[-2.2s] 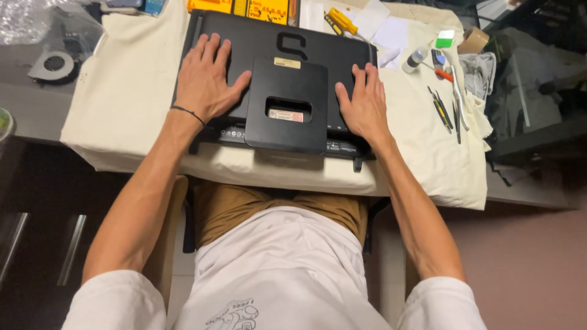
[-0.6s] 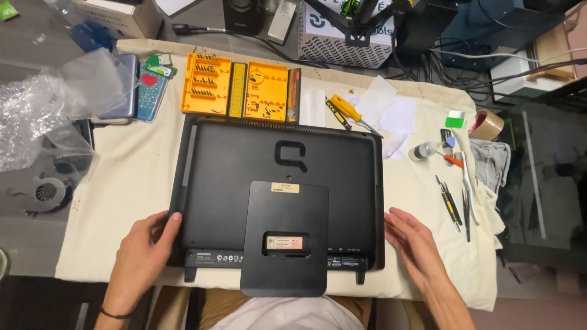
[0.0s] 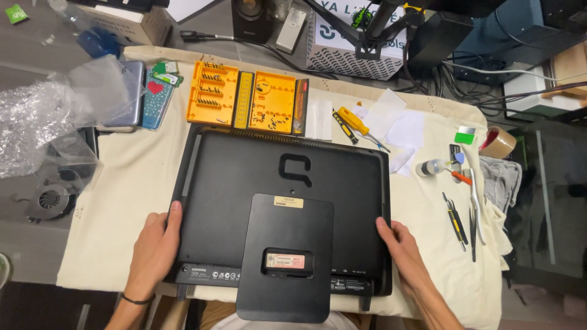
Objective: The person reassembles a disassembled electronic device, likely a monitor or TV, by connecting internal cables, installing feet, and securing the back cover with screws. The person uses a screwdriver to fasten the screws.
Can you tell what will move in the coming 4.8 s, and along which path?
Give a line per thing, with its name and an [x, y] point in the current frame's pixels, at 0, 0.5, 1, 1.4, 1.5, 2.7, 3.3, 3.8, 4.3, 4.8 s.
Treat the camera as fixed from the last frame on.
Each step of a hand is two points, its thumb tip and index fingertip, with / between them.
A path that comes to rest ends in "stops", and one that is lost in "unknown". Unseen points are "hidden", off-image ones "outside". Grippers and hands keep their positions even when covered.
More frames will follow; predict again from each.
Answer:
black Compaq all-in-one computer: [284, 209] [278, 252] [280, 261] [287, 226] stops
yellow-handled screwdriver: [353, 122] [353, 122] [353, 122] [353, 122] [353, 122] [353, 122] [353, 122] [353, 122] [350, 116] [320, 128]
left hand: [175, 201]/[175, 239] [159, 258]/[161, 270] [164, 269]/[167, 283] [175, 231]/[170, 264] [177, 229]/[169, 261] [244, 185]/[215, 148] [223, 225]/[203, 182] [209, 238]/[198, 201] [211, 232]/[197, 204] [204, 230]/[188, 213]
right hand: [379, 217]/[378, 231] [369, 266]/[376, 258] [371, 281]/[376, 276] [392, 238]/[384, 260] [391, 236]/[385, 259] [349, 194]/[372, 169] [362, 233]/[379, 201] [381, 231]/[387, 217] [357, 126]/[356, 114] [311, 136]/[321, 115]

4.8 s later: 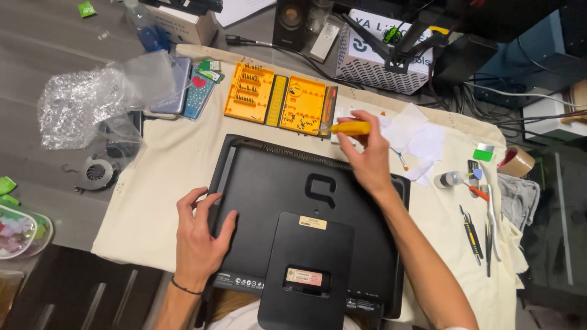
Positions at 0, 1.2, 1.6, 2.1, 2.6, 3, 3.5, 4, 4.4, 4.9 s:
yellow-handled screwdriver: [349, 128] [355, 186] [357, 219] [290, 271] [208, 280] [199, 284] [180, 301] [180, 298] [178, 300] [191, 291]
small black screw: hidden [277, 202] [270, 216] [214, 279] [178, 295] hidden hidden hidden hidden hidden
left hand: [232, 214]/[219, 196] [275, 207]/[276, 197] [269, 218]/[268, 216] [175, 260]/[193, 232] [181, 288]/[181, 271] [186, 287]/[189, 274] [185, 286]/[192, 277] [190, 291]/[195, 278] [188, 292]/[196, 275] [183, 290]/[200, 274]
right hand: [340, 136]/[352, 117] [350, 192]/[357, 174] [345, 226]/[362, 207] [277, 282]/[290, 258] [204, 293]/[198, 273] [195, 294]/[184, 277] [182, 304]/[151, 292] [174, 305]/[155, 280] [181, 308]/[161, 296] [178, 310]/[172, 300]

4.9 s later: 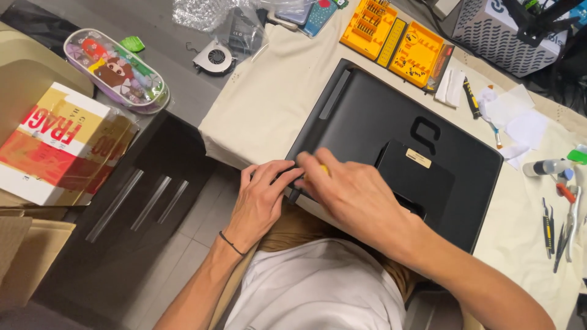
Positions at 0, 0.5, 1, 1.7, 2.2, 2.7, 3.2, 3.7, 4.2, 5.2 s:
yellow-handled screwdriver: [322, 171] [314, 171] [311, 179] [322, 176] [323, 171] [311, 174] [320, 172] [316, 169] [315, 167] [369, 153]
left hand: [280, 187]/[300, 177] [290, 187]/[303, 176] [304, 175]/[304, 179] [312, 179]/[307, 176] [306, 175]/[306, 182] [299, 176]/[304, 179] [304, 189]/[304, 166] [307, 203]/[304, 167] [304, 215]/[303, 168] [302, 210]/[305, 167]
right hand: [309, 184]/[304, 174] [311, 179]/[313, 163] [325, 186]/[316, 178] [300, 184]/[349, 182] [309, 182]/[338, 173] [321, 179]/[318, 172] [321, 179]/[318, 172] [318, 179]/[317, 180] [313, 181]/[313, 181] [365, 163]/[376, 135]

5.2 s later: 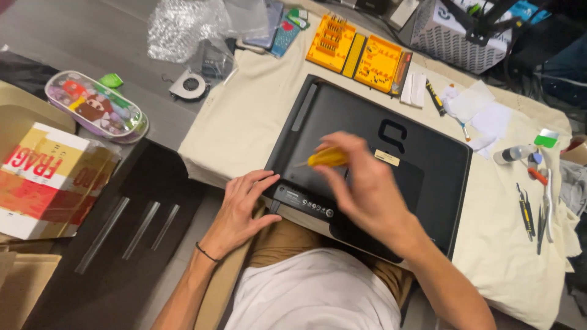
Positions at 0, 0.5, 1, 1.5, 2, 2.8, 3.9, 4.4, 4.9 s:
yellow-handled screwdriver: [327, 158] [429, 97] [429, 89] [478, 126] [496, 139] [535, 204] [498, 276] [486, 269] [487, 259]
small black screw: hidden hidden [381, 80] [392, 116] [403, 126] [423, 163] [448, 265] [454, 264] [461, 269]
left hand: [281, 220]/[278, 178] [314, 179]/[312, 162] [348, 150]/[351, 141] [379, 107]/[393, 114] [395, 132]/[396, 129] [410, 169]/[413, 162] [391, 271]/[402, 246] [392, 268]/[407, 246] [393, 269]/[407, 248]
right hand: [325, 168]/[329, 140] [421, 97]/[438, 92] [419, 89]/[440, 80] [470, 124]/[497, 114] [483, 142]/[515, 132] [515, 209]/[562, 205] [482, 276]/[508, 267] [471, 268]/[490, 259] [475, 256]/[483, 242]

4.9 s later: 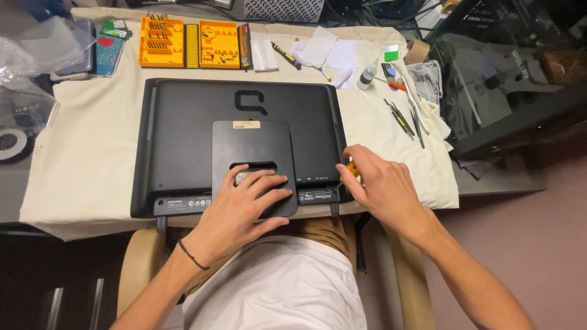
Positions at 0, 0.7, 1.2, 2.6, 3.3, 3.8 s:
yellow-handled screwdriver: [351, 171] [347, 178] [355, 177] [349, 178] [353, 188] hidden
right hand: [342, 173]/[343, 158] [346, 183]/[338, 173] [351, 182]/[345, 170] [352, 179]/[354, 180] [353, 192]/[356, 183] [337, 180]/[351, 175]

